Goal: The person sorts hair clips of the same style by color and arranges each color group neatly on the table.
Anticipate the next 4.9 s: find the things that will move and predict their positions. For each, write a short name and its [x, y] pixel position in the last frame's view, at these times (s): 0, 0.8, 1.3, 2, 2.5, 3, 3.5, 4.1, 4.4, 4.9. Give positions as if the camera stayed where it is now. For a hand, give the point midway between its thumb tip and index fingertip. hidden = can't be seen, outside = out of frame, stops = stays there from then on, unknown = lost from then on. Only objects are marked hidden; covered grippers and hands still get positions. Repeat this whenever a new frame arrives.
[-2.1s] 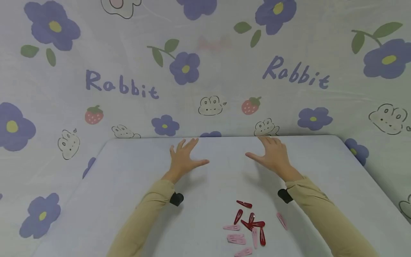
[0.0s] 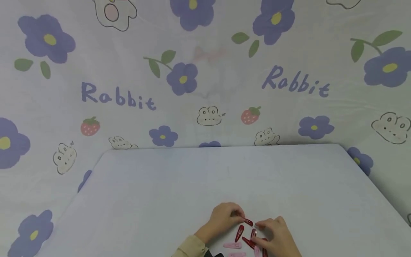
red snap hair clip: [247, 221] [232, 202] [192, 184] [158, 178] stops
red snap hair clip: [254, 235] [254, 235] [254, 235] [254, 235] [254, 235] [254, 235] [254, 228] [249, 217] [236, 201] [214, 178]
left hand: [244, 210] [234, 194] [197, 179] [165, 173] stops
right hand: [253, 222] [251, 223] [252, 223] [252, 221] [253, 218] [253, 219] [254, 219] [247, 207] [235, 193] [216, 174]

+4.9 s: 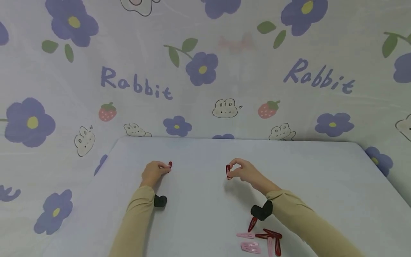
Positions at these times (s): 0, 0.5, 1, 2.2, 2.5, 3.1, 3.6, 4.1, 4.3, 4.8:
red snap hair clip: [228, 171] [204, 165] [187, 165] [179, 167] stops
right hand: [230, 167] [208, 161] [192, 160] [185, 164] [185, 163] [186, 163] [194, 162] [213, 172] [225, 178] [247, 196]

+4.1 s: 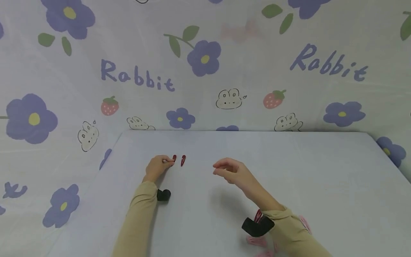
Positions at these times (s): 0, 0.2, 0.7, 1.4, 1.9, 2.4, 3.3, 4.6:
red snap hair clip: [258, 216] [258, 216] [258, 216] [257, 218] [255, 215] [257, 206] [249, 183] [210, 161]
right hand: [217, 165] [230, 171] [252, 188] [255, 204] [255, 202] [255, 196] [245, 176] [214, 159]

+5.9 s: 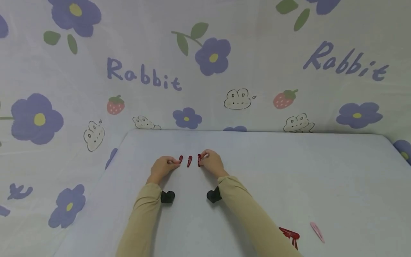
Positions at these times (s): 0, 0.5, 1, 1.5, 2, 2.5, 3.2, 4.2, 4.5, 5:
red snap hair clip: [290, 233] [290, 233] [290, 233] [290, 233] [290, 233] [290, 233] [290, 233] [291, 231] [290, 229] [291, 224]
right hand: [205, 158] [204, 158] [203, 156] [203, 155] [206, 151] [222, 144] [262, 184] [290, 220] [289, 223] [289, 216]

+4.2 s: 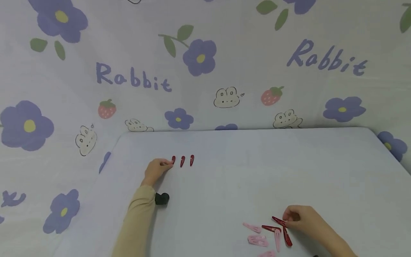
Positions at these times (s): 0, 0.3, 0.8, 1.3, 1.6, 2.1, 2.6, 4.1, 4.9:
red snap hair clip: [281, 222] [280, 220] [280, 215] [282, 211] [285, 215] [283, 204] [273, 187] [210, 161] [201, 157]
right hand: [280, 213] [279, 215] [278, 208] [283, 205] [283, 206] [277, 194] [269, 180] [213, 160] [206, 156]

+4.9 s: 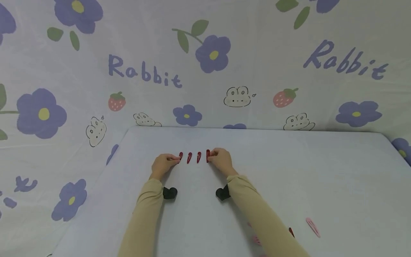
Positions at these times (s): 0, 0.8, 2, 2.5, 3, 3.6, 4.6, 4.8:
right hand: [213, 155] [211, 153] [209, 150] [216, 158] [228, 168] [244, 189] [272, 214] [275, 217]

